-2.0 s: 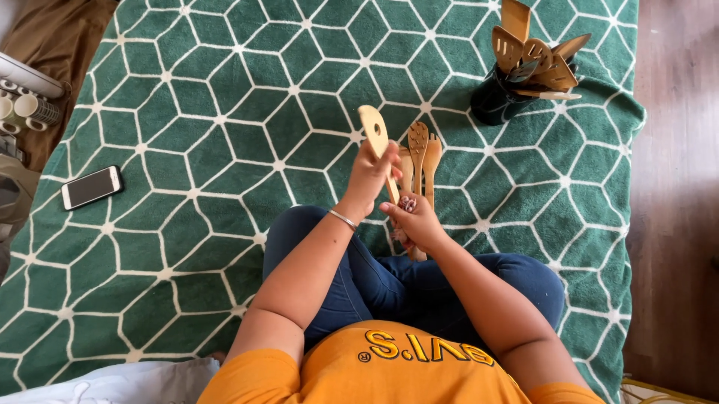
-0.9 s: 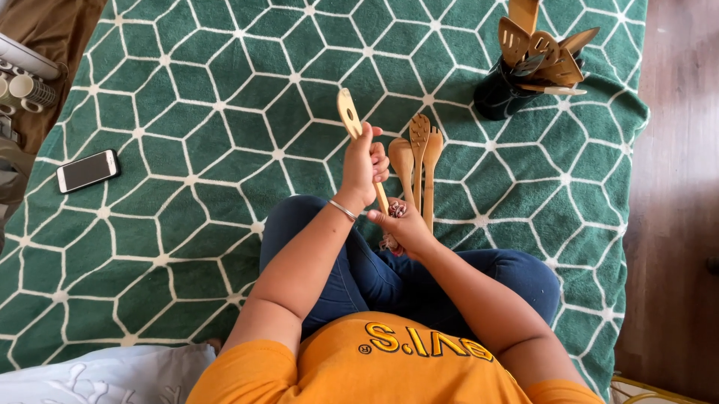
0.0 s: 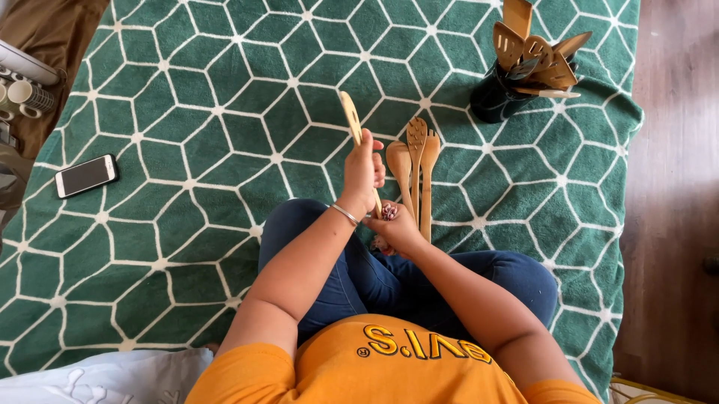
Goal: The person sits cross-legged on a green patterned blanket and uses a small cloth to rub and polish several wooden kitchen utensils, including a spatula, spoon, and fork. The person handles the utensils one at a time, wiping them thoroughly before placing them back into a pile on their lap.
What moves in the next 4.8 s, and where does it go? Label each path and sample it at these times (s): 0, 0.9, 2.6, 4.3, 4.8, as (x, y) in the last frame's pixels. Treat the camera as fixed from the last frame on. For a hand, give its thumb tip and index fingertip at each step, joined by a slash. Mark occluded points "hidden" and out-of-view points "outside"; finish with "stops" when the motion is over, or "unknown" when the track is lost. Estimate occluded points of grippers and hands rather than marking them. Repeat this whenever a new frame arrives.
wooden spoon with a hole: (364, 151) (375, 147) (576, 25) hidden hidden
red and white cloth: (386, 220) (397, 214) (599, 59) (448, 182) (448, 182)
left hand: (366, 131)/(380, 147) (390, 144)/(390, 154) (441, 211)/(439, 198) (424, 195)/(409, 158) (416, 203)/(403, 167)
right hand: (364, 223)/(372, 220) (372, 213)/(376, 206) outside/(655, 1) unknown

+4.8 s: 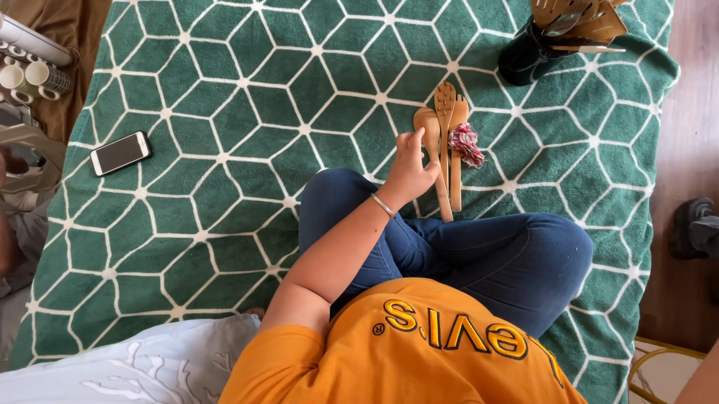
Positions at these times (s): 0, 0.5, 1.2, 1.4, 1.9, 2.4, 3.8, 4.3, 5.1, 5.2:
red and white cloth: (466, 145) (466, 145) (460, 127) (472, 128) (477, 117) (504, 89) (442, 139) hidden hidden hidden
wooden fork: (456, 151) (456, 151) (456, 151) (475, 138) (494, 130) (478, 145) (439, 161) (476, 159) (466, 161) (467, 160)
left hand: (435, 167)/(421, 131) (444, 211)/(446, 189) (443, 185)/(440, 183) (452, 179)/(446, 178) (477, 159)/(480, 165) (457, 167)/(457, 174) (446, 161)/(456, 140) (463, 184)/(460, 189) (459, 184)/(448, 186) (459, 186)/(448, 188)

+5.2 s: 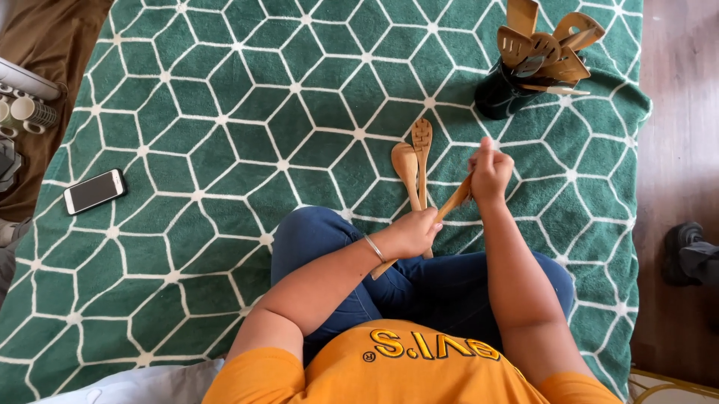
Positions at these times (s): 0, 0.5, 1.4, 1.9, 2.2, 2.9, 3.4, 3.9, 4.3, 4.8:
wooden spoon with a hole: (568, 36) (568, 36) (568, 36) (568, 36) (568, 36) (568, 36) (568, 36) (568, 36) (568, 36) (544, 0)
red and white cloth: hidden (493, 172) hidden hidden hidden hidden (437, 192) (403, 170) (380, 167) (378, 157)
wooden fork: (440, 214) (448, 210) (430, 217) (419, 215) (432, 221) (434, 221) (412, 231) (399, 212) (388, 203) (385, 199)
bunch of kitchen utensils: (541, 56) (541, 56) (541, 56) (541, 56) (541, 56) (541, 56) (541, 56) (541, 56) (544, 38) (537, 27)
slotted wooden spatula: (512, 46) (512, 46) (512, 46) (512, 46) (512, 46) (512, 46) (512, 46) (512, 46) (512, 46) (509, 31)
left hand: (442, 228)/(431, 229) (440, 225)/(431, 226) (441, 233)/(440, 222) (433, 232)/(433, 219) (434, 244)/(435, 232) (448, 237)/(441, 225) (443, 184)/(438, 186) (400, 160)/(396, 132) (387, 158)/(375, 128) (382, 150)/(395, 177)
right hand: (485, 138)/(474, 172) (520, 140)/(494, 163) (465, 149)/(457, 169) (414, 182)/(416, 171) (477, 142)/(463, 137) (474, 145)/(458, 168) (502, 169)/(463, 139) (538, 96)/(604, 46) (548, 61)/(562, 28) (533, 55)/(542, 22)

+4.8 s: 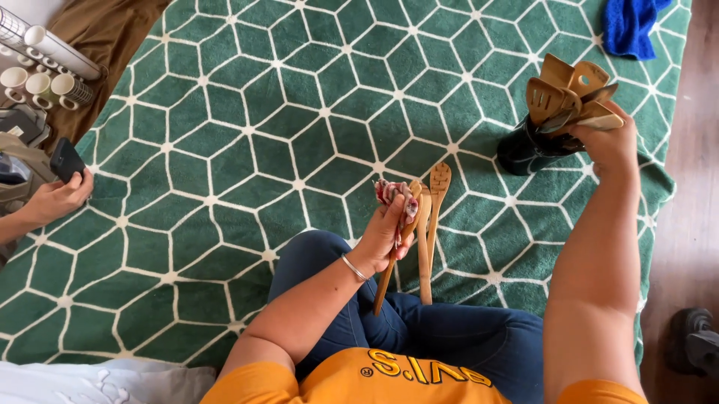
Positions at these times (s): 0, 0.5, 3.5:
wooden spoon with a hole: (584, 81) (579, 65) hidden
slotted wooden spatula: (545, 101) (545, 95) (501, 222)

